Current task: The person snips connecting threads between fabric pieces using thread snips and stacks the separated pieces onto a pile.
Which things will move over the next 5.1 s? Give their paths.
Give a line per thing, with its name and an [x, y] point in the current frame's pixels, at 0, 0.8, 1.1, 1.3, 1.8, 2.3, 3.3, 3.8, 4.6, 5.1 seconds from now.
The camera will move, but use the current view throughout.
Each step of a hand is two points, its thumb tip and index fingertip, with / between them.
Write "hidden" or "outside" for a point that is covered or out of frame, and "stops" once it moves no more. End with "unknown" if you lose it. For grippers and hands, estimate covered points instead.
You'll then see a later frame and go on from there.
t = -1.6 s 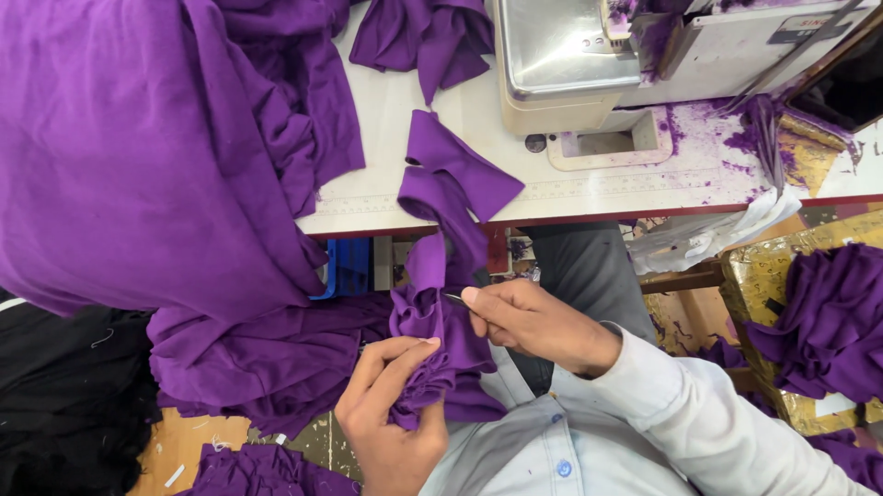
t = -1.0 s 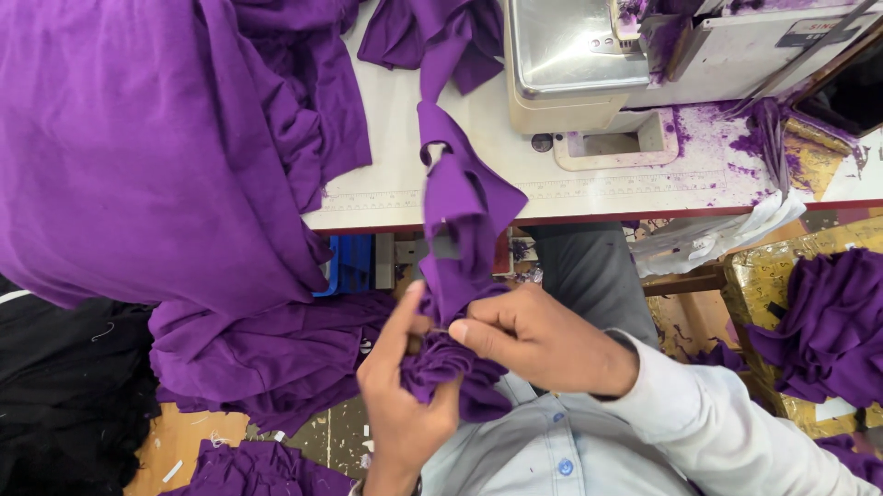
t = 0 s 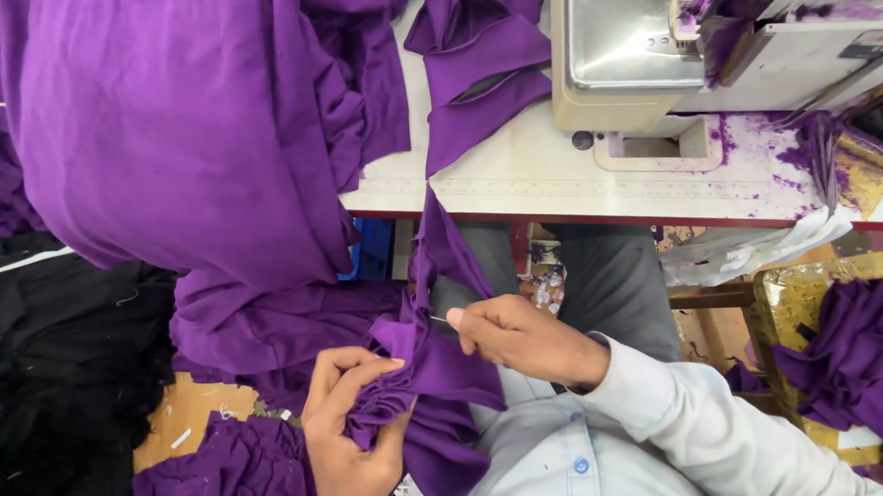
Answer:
orange-handled thread snips: [443, 320] [462, 294] [469, 285] [460, 277] [659, 350] [879, 361] outside hidden hidden [545, 326]
bunch of purple fabric pieces: [421, 379] [443, 350] [445, 349] [437, 351] [712, 370] outside outside outside outside outside
bunch of purple fabric pieces: [476, 69] [475, 82] [475, 82] [475, 82] [475, 82] hidden hidden hidden [470, 142] [478, 175]
left hand: [411, 399]/[397, 364] [448, 358]/[447, 316] [443, 366]/[441, 323] [440, 370]/[440, 325] [512, 375]/[535, 333] outside outside outside [419, 215]/[420, 212] [377, 325]/[384, 320]
right hand: [455, 314]/[476, 356] [463, 328]/[493, 351] [479, 284]/[500, 325] [476, 276]/[501, 318] [655, 457]/[605, 296] outside outside outside [824, 280]/outside [556, 291]/[519, 287]

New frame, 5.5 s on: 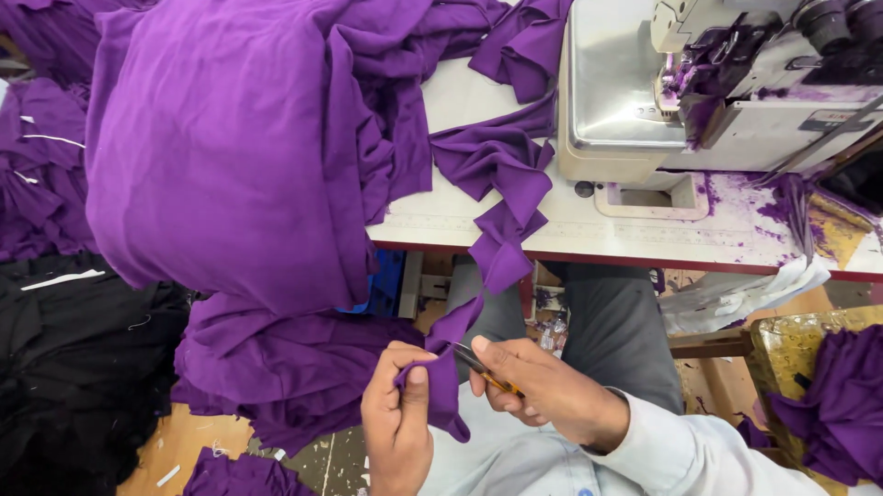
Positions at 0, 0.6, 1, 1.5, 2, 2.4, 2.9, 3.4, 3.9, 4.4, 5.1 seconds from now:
orange-handled thread snips: [486, 371] [509, 324] [511, 326] [534, 309] [523, 346] [529, 318] [518, 350] [533, 301] [517, 337] [520, 319] [467, 365]
bunch of purple fabric pieces: [483, 262] [527, 239] [535, 249] [536, 265] [552, 291] [545, 313] [552, 319] [562, 321] [563, 304] [448, 337] [481, 350]
left hand: [420, 365]/[433, 367] [477, 349]/[472, 336] [496, 356]/[485, 336] [495, 351]/[488, 341] [520, 360]/[497, 320] [499, 363]/[487, 342] [512, 365]/[501, 317] [513, 373]/[504, 347] [528, 337]/[516, 303] [390, 376]/[382, 355] [479, 371]/[461, 336]
right hand: [482, 336]/[482, 396] [521, 329]/[534, 372] [523, 327]/[539, 371] [545, 315]/[551, 354] [536, 356]/[554, 394] [542, 321]/[549, 363] [533, 352]/[556, 387] [548, 297]/[553, 339] [533, 337]/[559, 362] [534, 324]/[549, 361] [481, 364]/[505, 398]

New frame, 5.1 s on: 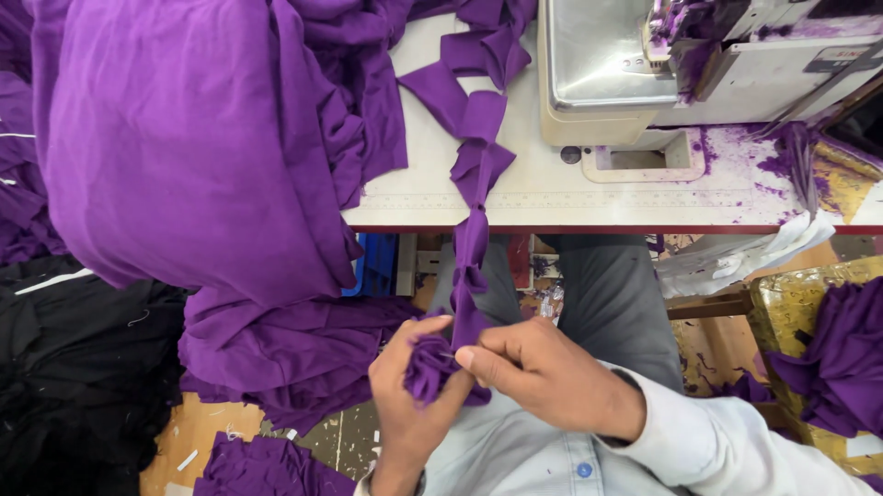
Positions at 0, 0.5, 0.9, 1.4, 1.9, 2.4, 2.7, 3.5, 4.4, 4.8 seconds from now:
orange-handled thread snips: [451, 354] [487, 294] [488, 341] [505, 302] [506, 308] [507, 314] [524, 290] hidden [515, 290] [512, 314]
bunch of purple fabric pieces: [444, 358] [457, 353] [484, 335] [484, 351] [489, 337] [486, 343] [483, 321] [495, 322] [489, 342] [484, 334]
small bunch of purple fabric pieces: hidden hidden hidden hidden hidden hidden hidden [465, 57] [472, 69] [475, 89]
left hand: [466, 359]/[444, 324] [470, 356]/[460, 343] [505, 338]/[496, 304] [494, 372]/[489, 345] [505, 344]/[502, 313] [508, 342]/[495, 295] [499, 339]/[489, 304] [506, 339]/[497, 297] [503, 372]/[500, 325] [504, 344]/[492, 298]
right hand: [465, 354]/[493, 387] [500, 288]/[510, 333] [505, 344]/[527, 364] [520, 300]/[530, 342] [522, 321]/[550, 355] [523, 314]/[544, 350] [535, 294]/[551, 336] [536, 287]/[548, 328] [531, 289]/[537, 334] [527, 316]/[556, 352]

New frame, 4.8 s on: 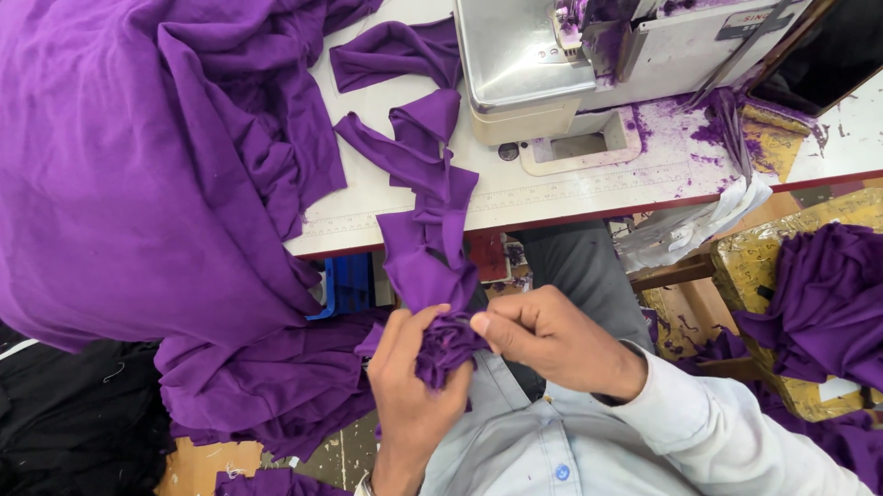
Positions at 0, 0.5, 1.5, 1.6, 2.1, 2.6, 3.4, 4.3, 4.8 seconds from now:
orange-handled thread snips: [465, 321] [459, 293] [471, 266] [462, 273] [470, 276] [515, 252] [704, 350] outside outside
bunch of purple fabric pieces: [439, 344] [436, 350] [449, 332] [443, 332] [445, 335] [443, 370] outside outside outside
small bunch of purple fabric pieces: [407, 96] [412, 113] [421, 146] [419, 150] [426, 177] stops
left hand: [460, 352]/[443, 307] [451, 371]/[428, 329] [458, 348]/[455, 305] [462, 352]/[459, 308] [460, 356]/[458, 308] [455, 415]/[456, 366] [687, 341]/[699, 291] outside outside
right hand: [479, 322]/[513, 354] [464, 281]/[476, 328] [483, 264]/[501, 305] [472, 268]/[497, 308] [482, 274]/[503, 313] [523, 252]/[526, 283] [608, 421]/[733, 266] outside outside

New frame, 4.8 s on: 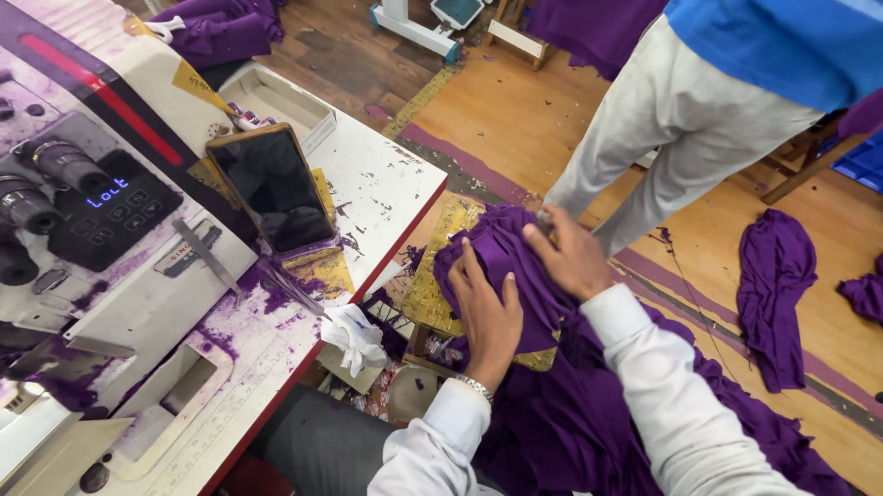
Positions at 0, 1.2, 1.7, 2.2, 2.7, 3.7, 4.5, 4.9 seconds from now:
orange-handled thread snips: [549, 229] hidden hidden outside outside outside outside outside
bunch of purple fabric pieces: [508, 276] [504, 282] [434, 346] stops
left hand: [511, 274]/[460, 239] [489, 294]/[445, 260] outside outside outside outside outside outside
right hand: [530, 230]/[542, 208] [565, 222]/[573, 211] [355, 458]/[347, 430] outside outside outside outside outside

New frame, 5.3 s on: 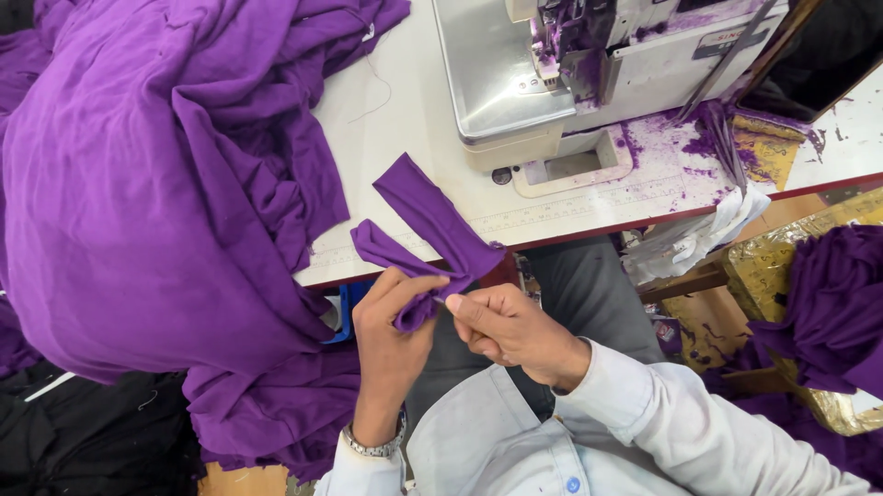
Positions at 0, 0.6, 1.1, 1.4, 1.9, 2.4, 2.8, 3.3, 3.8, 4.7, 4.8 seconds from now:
orange-handled thread snips: [446, 302] [476, 307] [464, 310] [550, 326] [523, 328] [499, 342] [489, 344] [592, 363] [796, 339] outside outside
small bunch of purple fabric pieces: [424, 269] [412, 272] [437, 274] [422, 315] [435, 387] [433, 373] [431, 378] [503, 356] outside outside outside
left hand: [437, 303]/[440, 276] [420, 304]/[415, 293] [452, 311]/[458, 285] [437, 350]/[428, 338] [442, 340]/[437, 349] [419, 325]/[419, 333] [433, 332]/[430, 343] [530, 330]/[512, 321] outside [779, 353]/[787, 344] [771, 351]/[778, 342]
right hand: [457, 297]/[470, 340] [474, 279]/[469, 326] [477, 314]/[495, 348] [500, 344]/[496, 316] [485, 335]/[485, 335] [503, 313]/[481, 358] [478, 312]/[482, 358] [552, 406]/[553, 305] outside outside outside

